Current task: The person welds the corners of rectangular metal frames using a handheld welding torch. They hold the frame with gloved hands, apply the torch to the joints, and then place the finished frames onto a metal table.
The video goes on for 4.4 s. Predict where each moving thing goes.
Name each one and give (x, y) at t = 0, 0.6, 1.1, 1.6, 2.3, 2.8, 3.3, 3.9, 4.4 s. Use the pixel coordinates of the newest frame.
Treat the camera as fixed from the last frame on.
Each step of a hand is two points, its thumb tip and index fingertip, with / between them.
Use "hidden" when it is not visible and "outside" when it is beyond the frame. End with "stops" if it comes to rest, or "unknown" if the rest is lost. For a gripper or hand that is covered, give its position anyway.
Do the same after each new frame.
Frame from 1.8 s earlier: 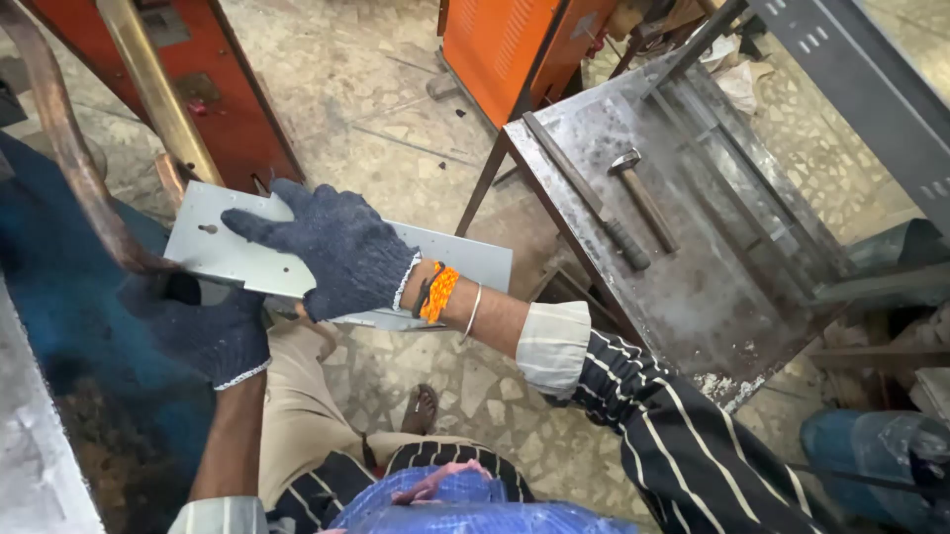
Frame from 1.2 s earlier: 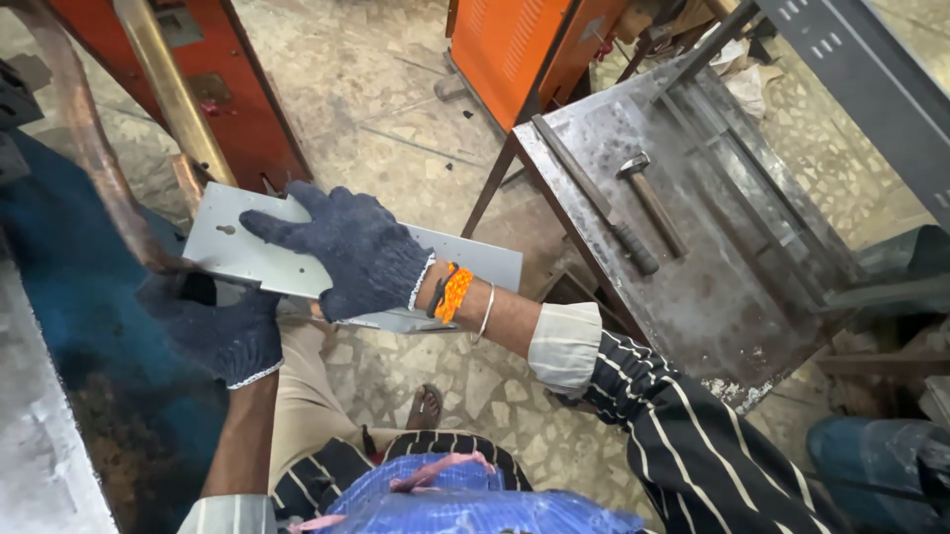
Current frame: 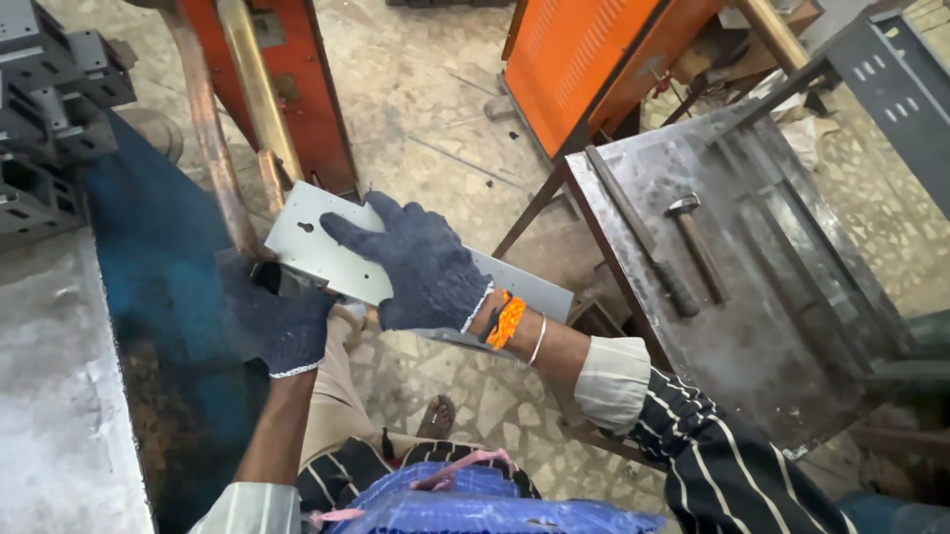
grey rectangular metal frame: (413, 282) (410, 272) (394, 285) (402, 268) (400, 259) (404, 268) (401, 264) (401, 262) (400, 294)
left hand: (332, 274)/(267, 258) (339, 276)/(265, 260) (324, 271)/(248, 237) (332, 270)/(255, 249) (340, 275)/(262, 255) (337, 276)/(257, 255) (337, 281)/(253, 258) (343, 289)/(253, 261) (311, 292)/(251, 245)
right hand: (376, 310)/(323, 221) (368, 307)/(315, 217) (340, 303)/(297, 212) (368, 297)/(307, 217) (373, 298)/(308, 220) (365, 297)/(308, 221) (364, 298)/(299, 228) (364, 293)/(297, 226) (353, 308)/(306, 226)

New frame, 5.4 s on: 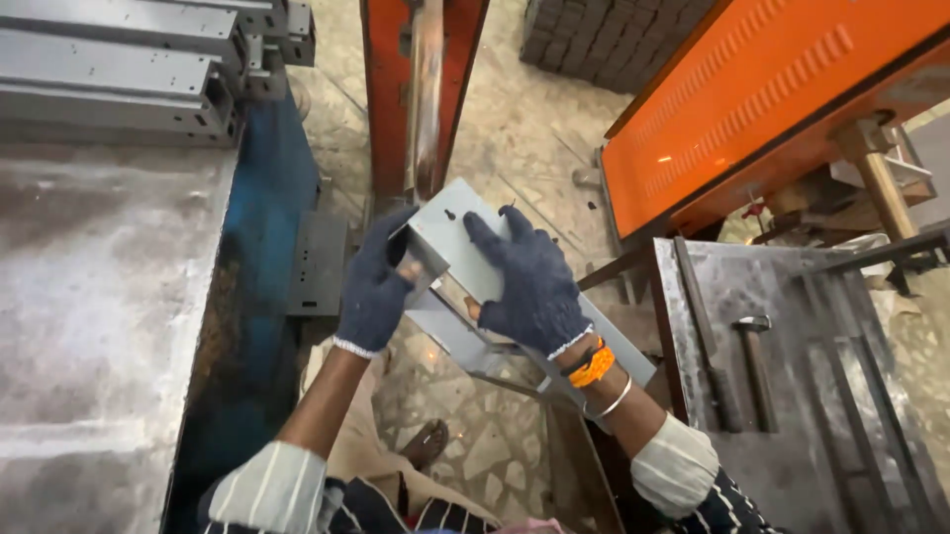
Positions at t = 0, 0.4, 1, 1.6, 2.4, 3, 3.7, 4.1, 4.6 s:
grey rectangular metal frame: (517, 309) (513, 331) (500, 392) (444, 386) (405, 303) (384, 342) (375, 384) (367, 425) (347, 412)
small flat metal strip: (425, 258) (417, 262) (356, 266) (330, 251) (495, 300) (523, 326) (331, 246) (374, 288) (348, 277)
left hand: (414, 272)/(412, 209) (401, 240)/(403, 222) (351, 280)/(349, 292) (316, 271)/(329, 291) (485, 307)/(496, 286) (504, 361)/(505, 334) (308, 264)/(312, 280) (357, 311)/(359, 316) (332, 299)/(336, 307)
right hand: (472, 306)/(469, 217) (465, 316)/(483, 220) (463, 392)/(506, 271) (539, 449)/(617, 313) (500, 372)/(524, 365) (453, 380)/(461, 380) (464, 405)/(482, 387) (496, 397)/(497, 360) (471, 335)/(463, 312)

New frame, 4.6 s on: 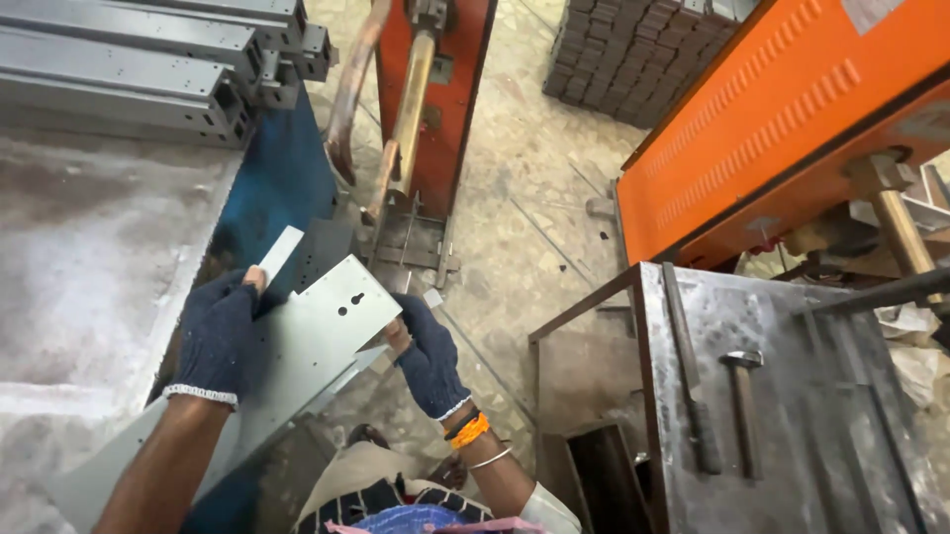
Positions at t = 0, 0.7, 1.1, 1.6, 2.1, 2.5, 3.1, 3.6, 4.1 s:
grey rectangular metal frame: (252, 383) (277, 294) (289, 282) (303, 276) (299, 283) (306, 275) stops
small flat metal strip: (279, 254) (288, 176) (290, 160) (291, 177) (335, 256) (418, 206) (399, 183) (390, 178) (383, 202)
left hand: (256, 272)/(266, 282) (261, 186)/(277, 209) (267, 173)/(282, 184) (272, 191)/(292, 212) (311, 259)/(312, 236) (321, 228)/(307, 187) (326, 222)/(313, 182) stops
right hand: (388, 322)/(391, 301) (338, 266)/(394, 189) (351, 249)/(395, 187) (354, 252)/(397, 183) (339, 251)/(344, 241) (429, 220)/(427, 204) (403, 186)/(397, 170) (396, 172)/(387, 168) (343, 223)/(388, 170)

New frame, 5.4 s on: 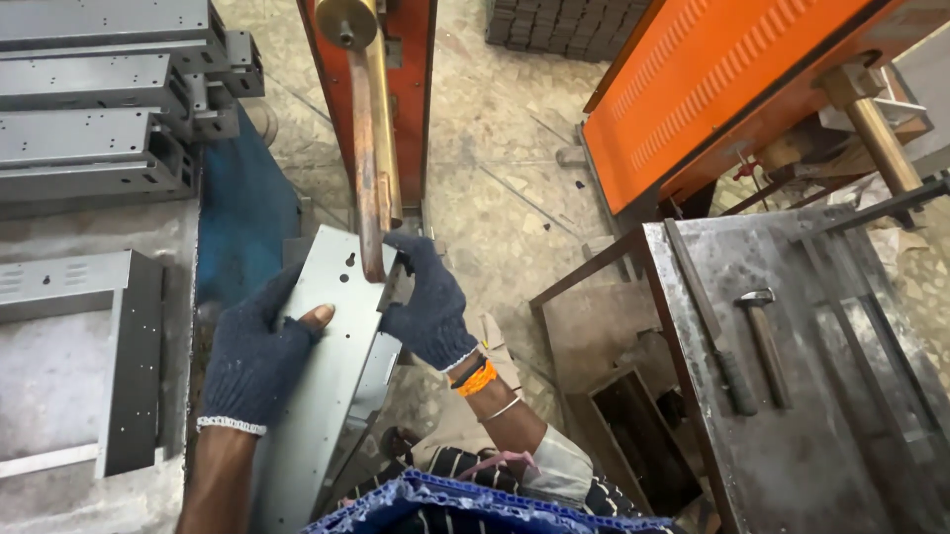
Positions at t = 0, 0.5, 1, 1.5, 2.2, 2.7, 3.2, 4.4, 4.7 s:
right hand: (360, 305)/(389, 241) (402, 274)/(390, 242) (397, 257)/(389, 241) (394, 254)/(386, 240) (401, 260)/(391, 243) (398, 255)/(388, 242) (380, 306)/(399, 238) stops

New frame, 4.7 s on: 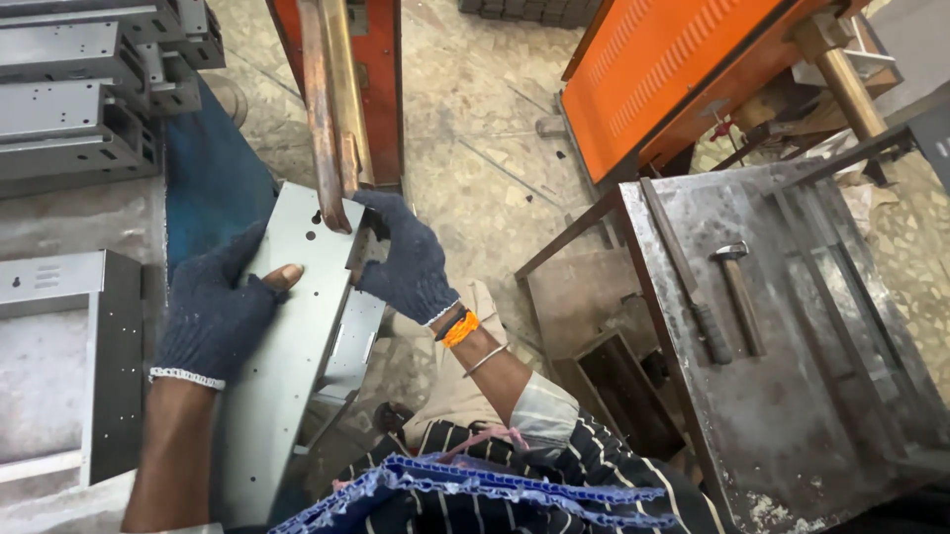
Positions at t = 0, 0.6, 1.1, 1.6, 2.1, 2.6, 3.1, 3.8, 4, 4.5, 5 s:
grey rectangular metal frame: (291, 350) (286, 336) (289, 323) (284, 321) (227, 321) (218, 317) (262, 376) (339, 421) (336, 409) (397, 361) (679, 295)
small flat metal strip: (361, 246) (360, 243) (366, 228) (377, 232) (375, 234) (369, 239) (401, 272) (411, 293) (383, 279) (137, 279) (377, 318)
left hand: (296, 270)/(265, 226) (294, 268)/(261, 227) (290, 254)/(269, 207) (285, 233)/(271, 199) (269, 223)/(255, 206) (268, 226)/(264, 210) (272, 261)/(268, 276) (411, 310)/(399, 302) (394, 298)/(392, 304) (196, 284)/(208, 293) (393, 313)/(400, 301)
right hand: (340, 265)/(360, 195) (332, 266)/(358, 195) (342, 253)/(362, 183) (363, 257)/(373, 188) (386, 280)/(368, 208) (387, 289)/(365, 218) (406, 269)/(407, 255) (496, 293)/(479, 275) (515, 380)/(495, 339) (483, 351)/(514, 318) (675, 276)/(738, 255)

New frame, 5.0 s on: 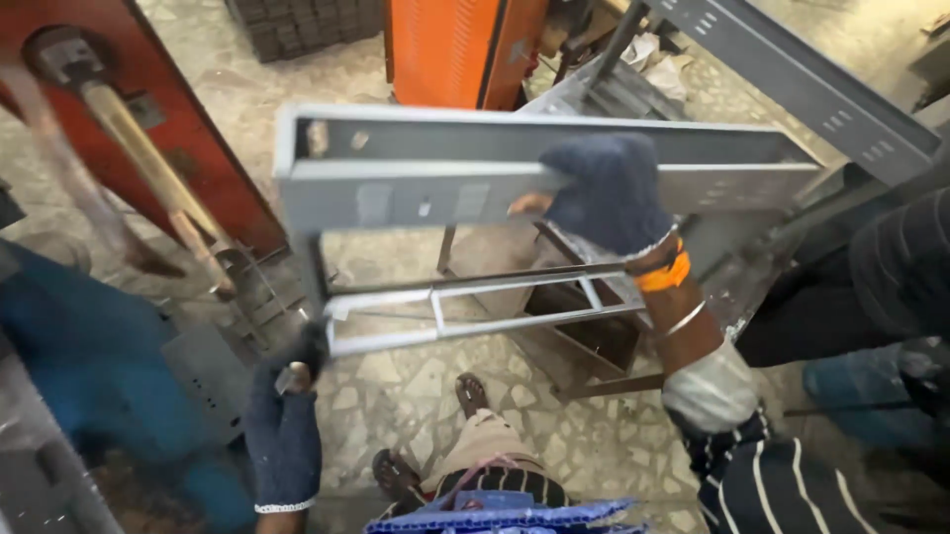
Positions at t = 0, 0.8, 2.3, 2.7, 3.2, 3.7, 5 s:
grey rectangular metal frame: (520, 223) (690, 107) hidden hidden hidden hidden hidden
grey rectangular metal frame: outside outside outside outside outside (141, 498) (342, 337)
small flat metal strip: (288, 380) (501, 168) (154, 478) outside (182, 474) (359, 362) hidden
left hand: (299, 367)/(304, 353) (516, 164)/(519, 187) (162, 444)/(181, 472) outside (145, 508)/(128, 514) (369, 352)/(356, 359) (370, 355)/(383, 345)
right hand: (507, 209)/(544, 167) (649, 43)/(673, 43) (289, 409)/(273, 392) (310, 425)/(299, 410) (342, 408)/(338, 392) (350, 320)/(342, 336) (302, 281)/(299, 295)

